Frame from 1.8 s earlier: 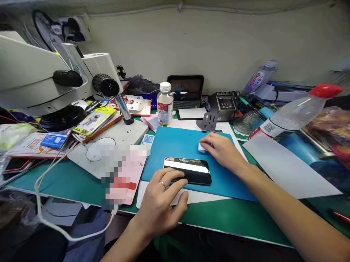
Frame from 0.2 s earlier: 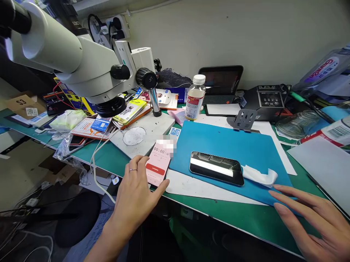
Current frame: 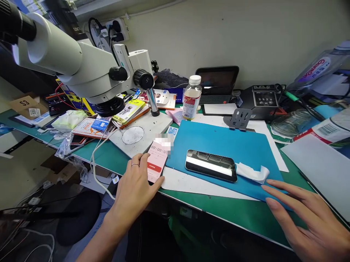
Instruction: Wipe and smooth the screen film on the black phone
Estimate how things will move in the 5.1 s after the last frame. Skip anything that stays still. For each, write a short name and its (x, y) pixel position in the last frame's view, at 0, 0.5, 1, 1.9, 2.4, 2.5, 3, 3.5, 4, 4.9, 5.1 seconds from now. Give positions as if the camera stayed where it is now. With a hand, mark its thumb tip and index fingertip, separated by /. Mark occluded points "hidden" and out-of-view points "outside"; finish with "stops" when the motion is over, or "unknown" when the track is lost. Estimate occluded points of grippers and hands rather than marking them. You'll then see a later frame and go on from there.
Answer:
white cleaning wipe: (252, 173) (252, 173) (252, 173) (250, 174) (233, 163) (231, 168) (241, 168) (260, 189) (236, 170) (230, 159) (225, 161)
black phone: (211, 165) (211, 165) (211, 165) (211, 165) (219, 168) (224, 170) (225, 171) (228, 172) (224, 172) stops
left hand: (158, 173)/(149, 155) (156, 170)/(151, 152) (159, 168)/(153, 151) (188, 168)/(187, 147) (206, 173)/(210, 152) (211, 175)/(213, 155) (210, 175)/(216, 153) (208, 174)/(215, 154) (207, 174)/(215, 153) (201, 165)/(208, 154) (211, 176)/(212, 156)
right hand: (268, 201)/(260, 186) (268, 203)/(260, 188) (262, 198)/(256, 180) (251, 179)/(247, 165) (242, 170)/(237, 168) (235, 179)/(230, 173) (217, 194)/(221, 166) (271, 184)/(264, 184) (236, 182)/(228, 168) (218, 179)/(222, 157) (218, 183)/(220, 158)

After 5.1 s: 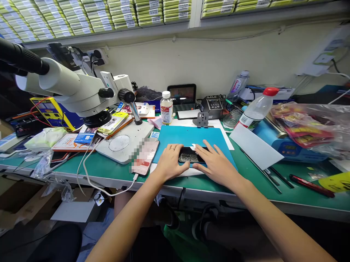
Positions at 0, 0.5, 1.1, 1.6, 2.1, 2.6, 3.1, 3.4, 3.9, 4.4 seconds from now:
white cleaning wipe: (194, 148) (193, 148) (186, 149) (182, 151) (182, 145) (199, 152) (194, 154) (194, 149) (196, 148) (201, 152)
right hand: (190, 164)/(191, 148) (194, 166)/(192, 148) (186, 171)/(187, 151) (182, 176)/(182, 152) (180, 169)/(182, 147) (198, 176)/(197, 154) (189, 172)/(191, 154) (190, 164)/(192, 149) (194, 163)/(194, 149) (200, 166)/(197, 151)

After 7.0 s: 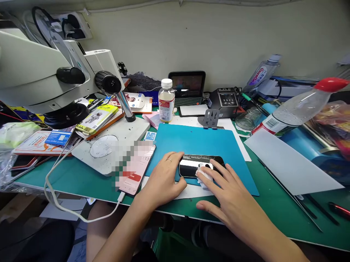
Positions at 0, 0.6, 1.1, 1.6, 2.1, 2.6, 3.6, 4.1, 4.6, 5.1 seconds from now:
white cleaning wipe: (204, 175) (197, 175) (198, 158) (199, 158) (199, 158) (192, 156) (191, 157) (213, 164) (195, 162) (218, 159)
left hand: (181, 176)/(187, 153) (180, 176)/(187, 154) (180, 175)/(187, 154) (180, 175)/(187, 154) (181, 176)/(186, 153) (177, 174)/(180, 146) (180, 175)/(185, 151) (188, 177)/(187, 152) (186, 176)/(188, 153) (188, 175)/(189, 156)
right hand: (197, 201)/(195, 174) (194, 198)/(191, 175) (195, 180)/(196, 161) (195, 175)/(197, 158) (195, 174)/(195, 157) (184, 185)/(189, 158) (182, 191)/(189, 158) (207, 190)/(209, 163) (185, 195)/(190, 163) (212, 185)/(214, 158)

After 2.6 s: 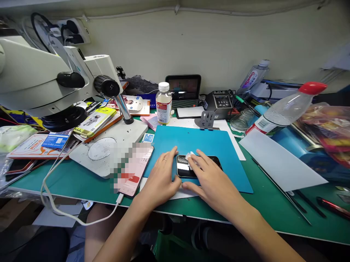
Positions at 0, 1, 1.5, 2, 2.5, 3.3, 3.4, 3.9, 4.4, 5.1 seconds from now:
white cleaning wipe: (190, 156) (189, 157) (210, 164) (192, 163) (214, 159) (199, 163) (192, 162) (184, 160) (208, 169) (188, 156)
left hand: (175, 175)/(178, 147) (178, 176)/(183, 151) (185, 177)/(185, 153) (184, 176)/(186, 154) (186, 175)/(187, 156) (186, 175)/(186, 155) (184, 176)/(186, 154) (180, 177)/(183, 152) (183, 176)/(183, 152) (185, 177)/(181, 150)
right hand: (182, 185)/(187, 159) (180, 190)/(187, 158) (204, 189)/(206, 163) (183, 195)/(188, 163) (209, 184)/(211, 158) (191, 196)/(196, 165) (184, 195)/(189, 163) (175, 195)/(172, 164) (203, 196)/(204, 167) (180, 186)/(185, 157)

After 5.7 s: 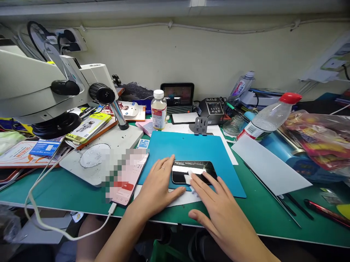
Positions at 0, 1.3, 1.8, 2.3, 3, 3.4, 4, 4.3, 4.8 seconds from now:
white cleaning wipe: (190, 178) (195, 164) (202, 171) (199, 167) (201, 167) (196, 165) (195, 166) (187, 165) (182, 166)
right hand: (189, 210)/(187, 179) (188, 183)/(190, 164) (195, 191)/(195, 171) (194, 190)/(194, 168) (197, 189)/(196, 167) (193, 187)/(191, 165) (191, 188)/(190, 166) (183, 192)/(185, 167) (183, 193)/(181, 169)

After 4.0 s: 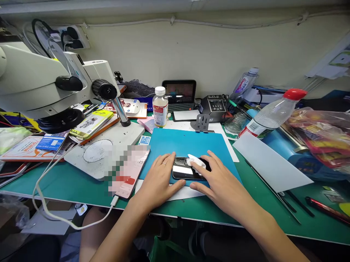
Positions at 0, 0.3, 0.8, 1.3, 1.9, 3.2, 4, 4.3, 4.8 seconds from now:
white cleaning wipe: (195, 163) (188, 162) (182, 163) (183, 160) (184, 160) (180, 160) (176, 160) (180, 171) (209, 158)
right hand: (191, 185)/(191, 163) (183, 188)/(185, 165) (183, 189)/(182, 166) (178, 196)/(179, 168) (177, 201)/(179, 166) (177, 194)/(180, 162) (164, 206)/(168, 168) (170, 223)/(176, 179) (196, 197)/(203, 165)

